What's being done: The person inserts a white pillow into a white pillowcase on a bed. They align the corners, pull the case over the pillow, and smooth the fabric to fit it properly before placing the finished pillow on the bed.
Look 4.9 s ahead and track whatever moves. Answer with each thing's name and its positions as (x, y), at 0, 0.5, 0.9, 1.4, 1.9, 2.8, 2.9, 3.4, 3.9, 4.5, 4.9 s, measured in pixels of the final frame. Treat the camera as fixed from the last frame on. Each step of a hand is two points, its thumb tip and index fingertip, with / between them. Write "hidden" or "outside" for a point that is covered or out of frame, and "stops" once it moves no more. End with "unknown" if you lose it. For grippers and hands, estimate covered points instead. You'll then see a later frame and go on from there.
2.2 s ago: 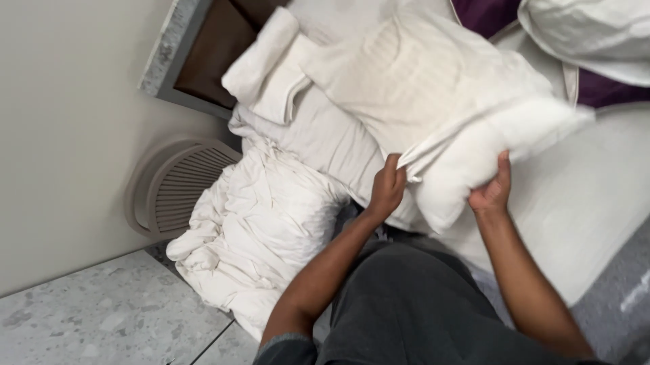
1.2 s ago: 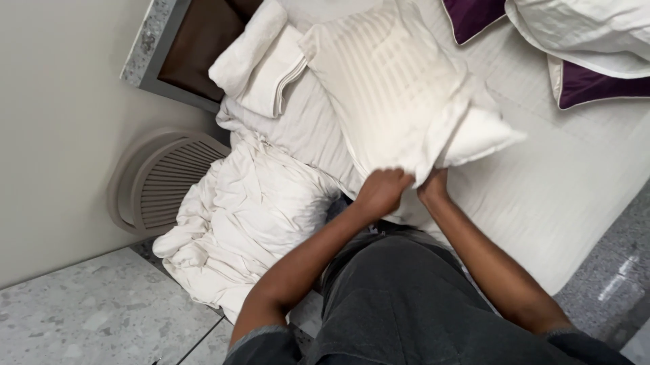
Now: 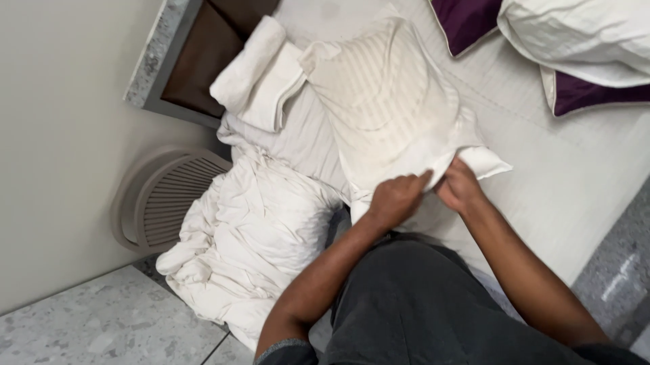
white striped pillowcase: (391, 106) (388, 111) (397, 113) (402, 104) (384, 93) (378, 131) (383, 160) (371, 156) (357, 153) (337, 159) (335, 169)
plain white inner pillow: (479, 162) (418, 199) (431, 198) (495, 149) (448, 178) (388, 74) (367, 116) (350, 98) (357, 96) (348, 112) (359, 125)
left hand: (419, 193)/(427, 172) (360, 199)/(350, 194) (386, 202)/(374, 183) (419, 184)/(415, 172) (413, 163)/(414, 154) (488, 184)/(491, 174) (453, 176)/(460, 166) (344, 147)/(338, 135) (318, 143)/(323, 112) (230, 118)/(244, 102) (247, 136)/(252, 127)
right hand: (432, 164)/(424, 156) (440, 161)/(449, 143) (464, 143)/(463, 138) (461, 139)/(468, 118) (435, 184)/(419, 181) (440, 133)/(429, 95) (437, 157)/(422, 126) (415, 168)/(413, 127) (397, 167)/(393, 149) (424, 214)/(429, 198) (435, 185)/(434, 180)

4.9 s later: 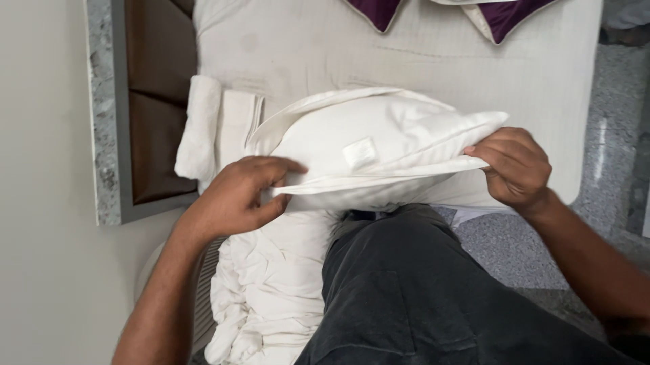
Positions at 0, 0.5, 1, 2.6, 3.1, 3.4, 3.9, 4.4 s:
white striped pillowcase: (376, 188) (382, 183) (388, 190) (438, 69) (399, 140) (408, 129) (388, 138) (388, 140)
plain white inner pillow: (376, 137) (352, 142) (356, 153) hidden hidden hidden hidden hidden
left hand: (283, 201)/(282, 191) (301, 206)/(287, 206) (317, 177)/(302, 144) unknown
right hand: (470, 153)/(467, 149) (487, 124)/(483, 130) (410, 142)/(402, 118) (455, 120)/(487, 84) (341, 183)/(335, 182) (365, 155)/(369, 132) (461, 78)/(472, 78) (465, 69)/(468, 76)

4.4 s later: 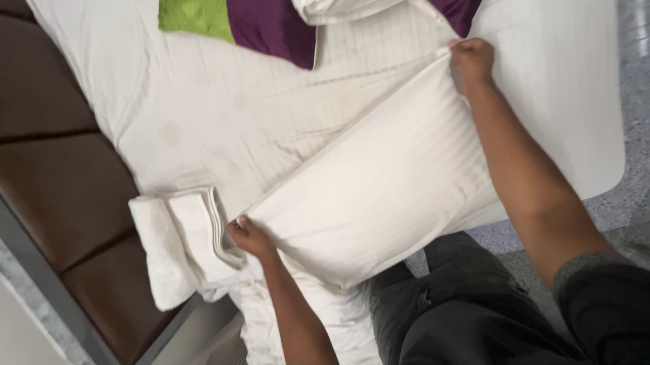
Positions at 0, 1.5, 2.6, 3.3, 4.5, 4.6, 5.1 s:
white striped pillowcase: (376, 182) (390, 174) (390, 165) (399, 180) (616, 266) (614, 249) outside
left hand: (240, 219)/(242, 223) (282, 247)/(282, 250) (315, 228)/(292, 226) (305, 225)/(303, 225) outside outside outside
right hand: (444, 44)/(451, 51) (376, 229)/(370, 199) (473, 135)/(502, 118) (491, 162)/(498, 147) outside outside outside

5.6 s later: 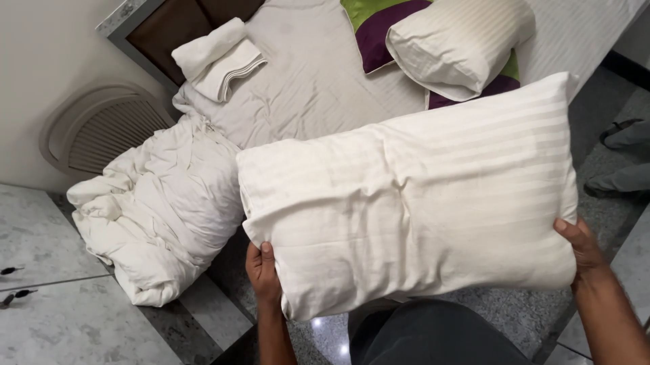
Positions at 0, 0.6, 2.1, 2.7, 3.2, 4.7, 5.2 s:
white striped pillowcase: (411, 203) (510, 186) (602, 78) (627, 67) (599, 47) (520, 49) (515, 37)
left hand: (266, 244)/(271, 231) (364, 248)/(362, 234) (469, 127)/(474, 140) (533, 118)/(534, 125) (570, 89)/(539, 102) (557, 58)/(530, 71) (546, 46)/(522, 72)
right hand: (550, 224)/(553, 198) outside/(630, 164) outside outside outside (579, 58)/(572, 65) (580, 33)/(559, 44)

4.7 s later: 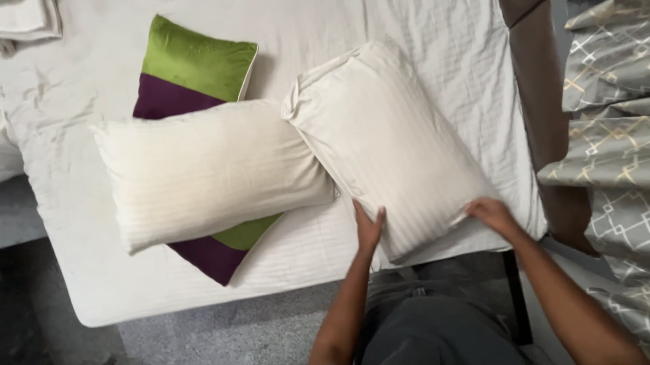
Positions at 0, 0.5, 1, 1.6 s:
white striped pillowcase: (391, 152) (376, 137) (374, 130) (456, 1)
left hand: (384, 204)/(353, 194) (366, 185)/(349, 188) (351, 174)/(349, 170) (366, 69)/(366, 60)
right hand: (463, 208)/(463, 207) (446, 192)/(455, 174) (448, 174)/(450, 169) (494, 3)/outside

